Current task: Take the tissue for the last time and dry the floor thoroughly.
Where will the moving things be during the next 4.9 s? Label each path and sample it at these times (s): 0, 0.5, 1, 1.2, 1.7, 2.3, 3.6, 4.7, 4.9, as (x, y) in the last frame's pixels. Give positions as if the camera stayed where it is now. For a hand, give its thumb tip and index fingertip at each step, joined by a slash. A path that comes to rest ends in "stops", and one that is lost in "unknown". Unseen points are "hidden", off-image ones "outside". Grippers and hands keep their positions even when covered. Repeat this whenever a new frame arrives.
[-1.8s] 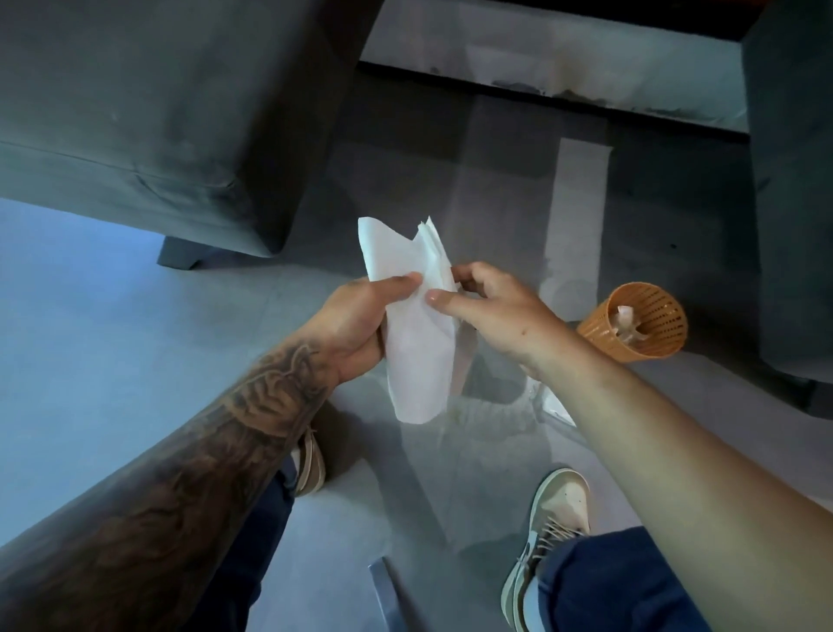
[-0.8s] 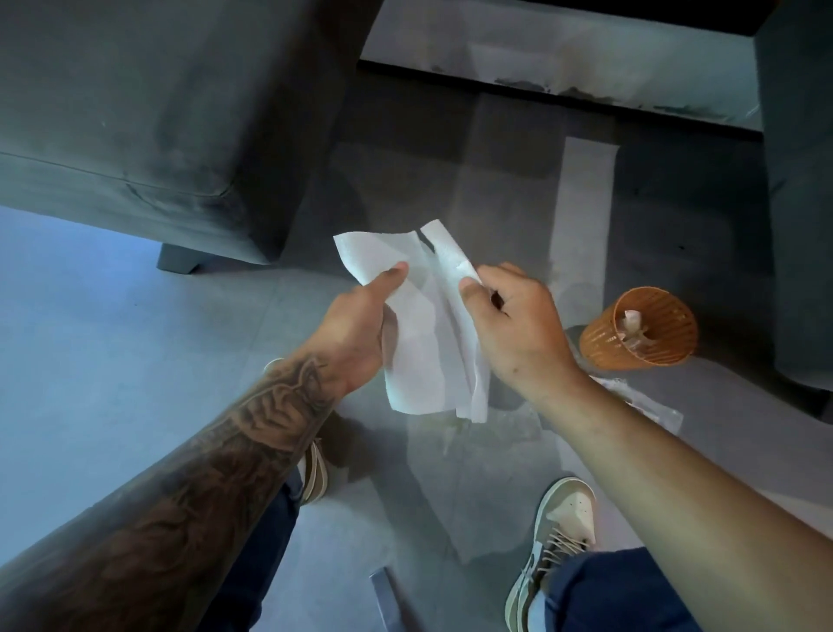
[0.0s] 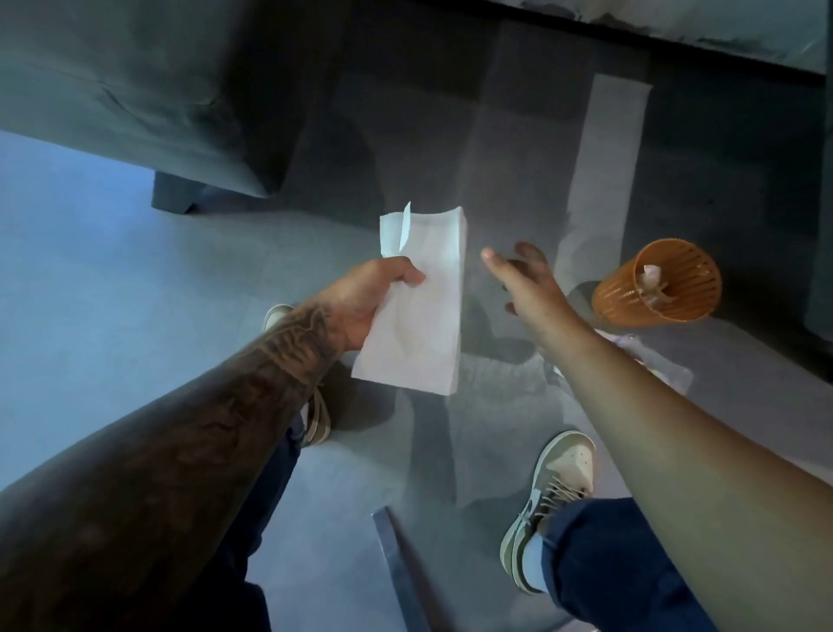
white paper tissue: (420, 302) (412, 340) (369, 217) (371, 256) (368, 255) (389, 326) (452, 340) (451, 355) (450, 340)
left hand: (418, 284)/(433, 284) (383, 328)/(383, 330) (349, 242)/(357, 236) (356, 296)/(365, 285) (348, 296)/(357, 274) (394, 379)/(376, 346) (456, 386)/(457, 347) (422, 395)/(441, 366) (426, 380)/(443, 353)
right hand: (483, 250)/(506, 243) (438, 334)/(436, 328) (381, 244)/(365, 240) (388, 291)/(382, 290) (379, 291)/(369, 275) (416, 359)/(388, 339) (467, 383)/(469, 355) (480, 378)/(475, 371) (477, 354)/(478, 353)

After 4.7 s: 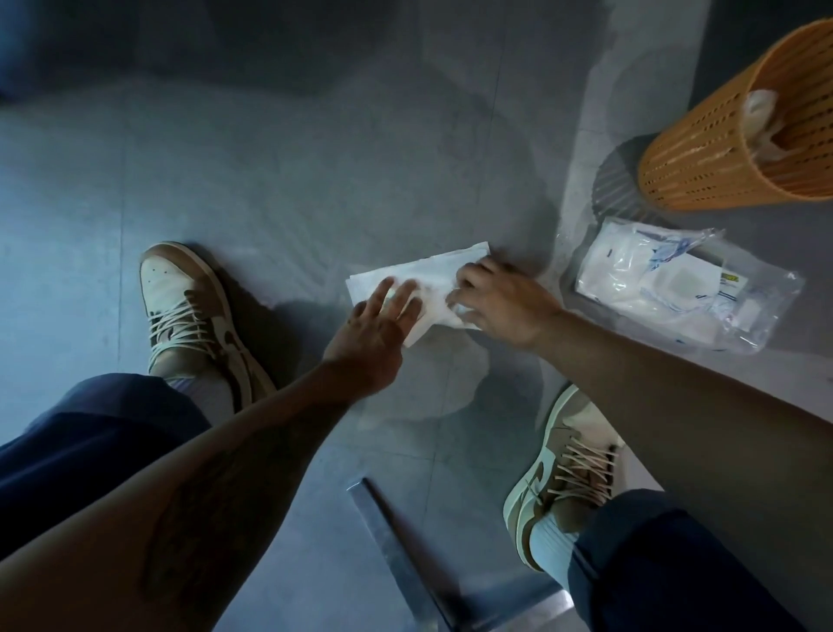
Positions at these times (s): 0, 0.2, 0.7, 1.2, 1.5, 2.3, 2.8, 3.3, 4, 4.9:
white paper tissue: (423, 287) (418, 266) (414, 325) (384, 208) (374, 287) (521, 254) (515, 306) (495, 222) (504, 277) (427, 114)
left hand: (388, 346)/(411, 303) (389, 329)/(411, 286) (430, 394)/(420, 347) (313, 311)/(297, 256) (330, 289)/(318, 222) (377, 274)/(365, 207) (417, 278)/(428, 210) (410, 281)/(425, 210) (388, 269)/(402, 207) (353, 272)/(375, 218)
right hand: (466, 314)/(460, 305) (459, 281)/(462, 279) (406, 331)/(425, 327) (381, 206)/(381, 198) (372, 318)/(380, 308) (525, 267)/(520, 258) (536, 335)/(517, 329) (499, 240)/(496, 241) (515, 294)/(505, 294) (426, 146)/(419, 136)

